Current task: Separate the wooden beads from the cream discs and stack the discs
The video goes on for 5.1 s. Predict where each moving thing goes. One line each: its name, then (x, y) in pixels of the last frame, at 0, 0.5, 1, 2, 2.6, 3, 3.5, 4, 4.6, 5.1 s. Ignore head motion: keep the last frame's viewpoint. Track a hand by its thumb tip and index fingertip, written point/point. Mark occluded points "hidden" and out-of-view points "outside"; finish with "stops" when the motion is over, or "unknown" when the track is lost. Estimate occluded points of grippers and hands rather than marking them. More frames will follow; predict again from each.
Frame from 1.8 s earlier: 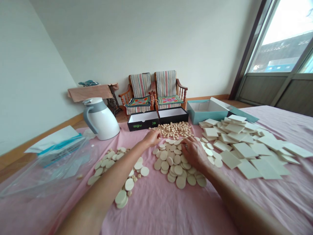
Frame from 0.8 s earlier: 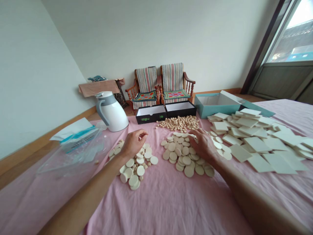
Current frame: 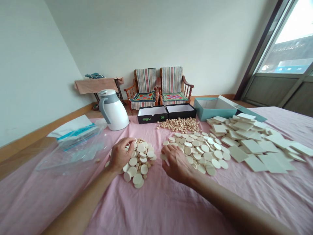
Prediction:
cream disc: hidden hidden hidden hidden hidden hidden hidden hidden (135, 143) (163, 160)
right hand: (167, 160)/(165, 157) (170, 151)/(166, 147) (152, 156)/(153, 160) (154, 162)/(152, 162) (182, 140)/(183, 138) (165, 148)/(161, 145) (155, 152)/(155, 151) (188, 138)/(186, 134) (143, 152)/(136, 150) (169, 148)/(164, 147)

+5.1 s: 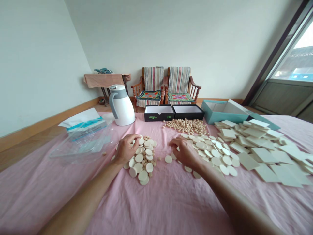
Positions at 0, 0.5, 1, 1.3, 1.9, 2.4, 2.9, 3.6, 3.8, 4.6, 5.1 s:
right hand: (176, 148)/(170, 147) (180, 148)/(179, 144) (182, 145)/(179, 142) (167, 150)/(162, 147) (154, 146)/(150, 143) (184, 144)/(180, 141) (157, 158)/(152, 153) (185, 143)/(181, 139) (164, 146)/(158, 143) (188, 139)/(185, 143) (159, 145)/(154, 142)

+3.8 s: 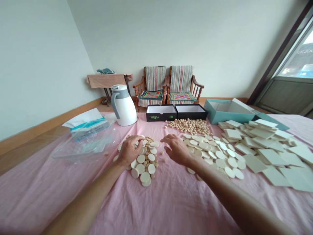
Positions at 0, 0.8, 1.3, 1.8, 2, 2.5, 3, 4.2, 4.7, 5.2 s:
cream disc: (156, 144) (156, 144) (156, 144) (182, 144) (202, 141) hidden hidden hidden hidden hidden
cream disc: hidden hidden hidden (158, 145) (158, 145) (157, 144) (188, 142) hidden hidden hidden
right hand: (166, 147)/(161, 143) (190, 140)/(188, 144) (161, 146)/(156, 142) (180, 145)/(176, 141) (202, 144)/(197, 139) (160, 147)/(156, 143) (189, 146)/(185, 142) (208, 142)/(205, 142) (160, 155)/(158, 150) (167, 150)/(164, 150)

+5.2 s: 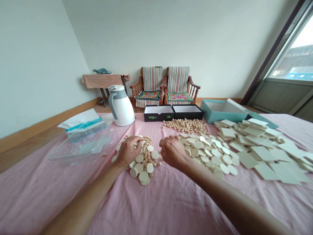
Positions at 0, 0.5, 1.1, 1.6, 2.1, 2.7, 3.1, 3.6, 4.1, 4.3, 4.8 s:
right hand: (164, 149)/(162, 149) (166, 160)/(163, 161) (167, 148)/(162, 147) (176, 135)/(171, 132) (157, 160)/(152, 159) (173, 146)/(167, 146) (163, 156)/(158, 154) (160, 160)/(155, 160) (168, 140)/(166, 141) (156, 169)/(159, 165) (168, 142)/(167, 139)

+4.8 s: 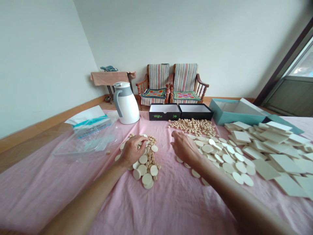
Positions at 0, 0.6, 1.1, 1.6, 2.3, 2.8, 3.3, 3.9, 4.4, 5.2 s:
cream disc: (155, 148) (155, 148) (155, 148) (155, 148) (160, 154) hidden hidden hidden hidden hidden
left hand: (145, 142)/(149, 141) (145, 141)/(148, 140) (145, 142)/(149, 140) (144, 141)/(148, 140) (145, 141)/(148, 141) (142, 140)/(145, 137) (142, 138)/(142, 134) (162, 154)/(162, 145) (152, 137)/(154, 138) (154, 144)/(156, 144)
right hand: (174, 144)/(173, 140) (173, 153)/(170, 152) (161, 168)/(155, 168) (176, 141)/(171, 135) (161, 156)/(158, 155) (184, 161)/(178, 157) (188, 151)/(186, 155) (188, 153)/(188, 157) (189, 152)/(188, 157) (186, 150)/(180, 152)

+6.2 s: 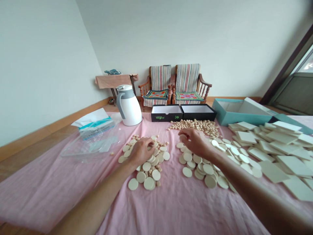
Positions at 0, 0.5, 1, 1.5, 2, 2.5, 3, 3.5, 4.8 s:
left hand: (153, 147)/(154, 147) (167, 148)/(170, 144) (155, 136)/(159, 135) (155, 138)/(157, 137) (156, 140)/(156, 137) (170, 139)/(173, 139) (172, 135)/(174, 135) (162, 130)/(165, 130) (160, 141)/(164, 141)
right hand: (183, 136)/(179, 138) (217, 138)/(213, 137) (213, 141)/(209, 141) stops

